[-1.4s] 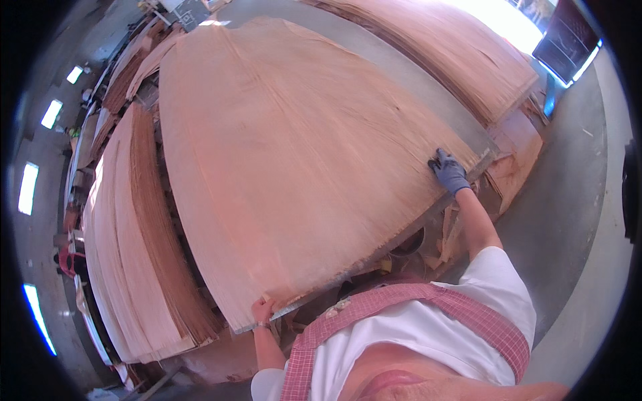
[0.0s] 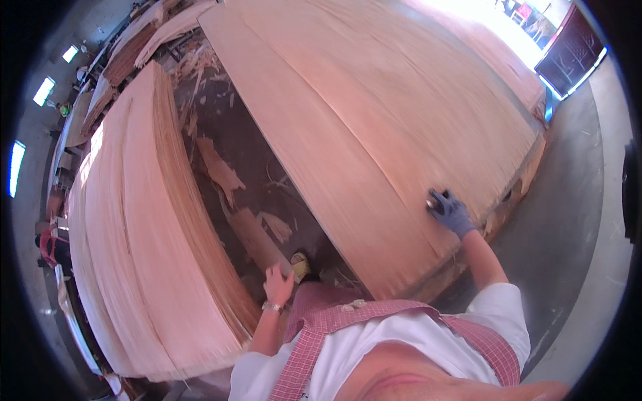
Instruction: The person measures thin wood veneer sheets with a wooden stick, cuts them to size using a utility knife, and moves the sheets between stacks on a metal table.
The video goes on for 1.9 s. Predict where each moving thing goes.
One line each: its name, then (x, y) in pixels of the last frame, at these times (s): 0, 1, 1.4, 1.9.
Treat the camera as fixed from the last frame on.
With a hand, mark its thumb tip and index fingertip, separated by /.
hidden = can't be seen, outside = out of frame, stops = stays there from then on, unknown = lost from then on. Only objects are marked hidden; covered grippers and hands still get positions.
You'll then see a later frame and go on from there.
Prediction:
utility knife: (432, 204) (278, 50) (278, 40) hidden
left hand: (293, 272)/(279, 260) (187, 119)/(187, 117) (184, 70)/(185, 70) (220, 12)/(222, 18)
right hand: (432, 208)/(435, 192) (285, 54)/(287, 48) (277, 39)/(284, 38) (281, 23)/(288, 22)

